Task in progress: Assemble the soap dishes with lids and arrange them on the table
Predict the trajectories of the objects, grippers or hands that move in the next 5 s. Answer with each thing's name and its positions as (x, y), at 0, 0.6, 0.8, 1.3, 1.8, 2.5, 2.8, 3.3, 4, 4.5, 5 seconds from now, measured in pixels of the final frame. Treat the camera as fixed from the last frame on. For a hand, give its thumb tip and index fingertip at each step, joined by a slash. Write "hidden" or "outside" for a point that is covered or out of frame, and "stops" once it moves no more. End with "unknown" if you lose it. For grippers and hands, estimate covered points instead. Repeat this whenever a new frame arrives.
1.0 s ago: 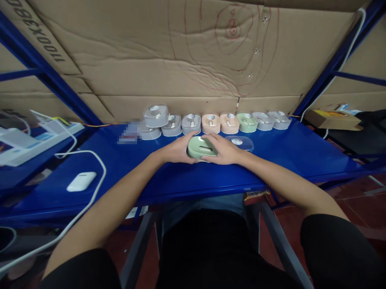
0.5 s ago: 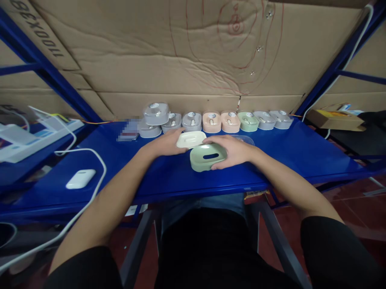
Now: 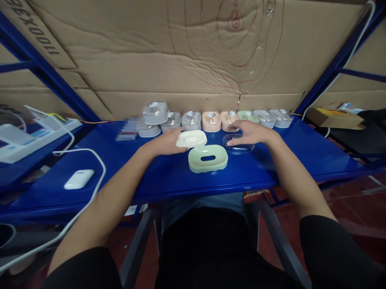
green slotted soap dish body: (208, 159) (208, 159) (205, 160) (204, 160) (203, 161) (209, 151) (210, 148) (208, 147) (209, 146) (206, 145) (218, 148)
clear plastic lid with sticker: (239, 142) (215, 143) (205, 153) (204, 154) (204, 156) (210, 146) (212, 143) (209, 144) (209, 141) (208, 140) (221, 142)
left hand: (189, 150)/(189, 132) (190, 150)/(191, 135) (191, 150)/(191, 137) (190, 150)/(191, 140) (191, 149)/(194, 140) (196, 157)/(197, 136) (208, 164)/(207, 132) (208, 164)/(207, 133) (193, 149)/(195, 125) (197, 121)/(193, 113) unknown
right hand: (226, 144)/(226, 134) (212, 156)/(204, 134) (203, 167)/(194, 144) (202, 169)/(195, 148) (202, 171)/(193, 148) (212, 166)/(199, 136) (212, 159)/(203, 131) (208, 161)/(200, 133) (208, 145)/(213, 138) (202, 159)/(199, 139) (216, 159)/(213, 141)

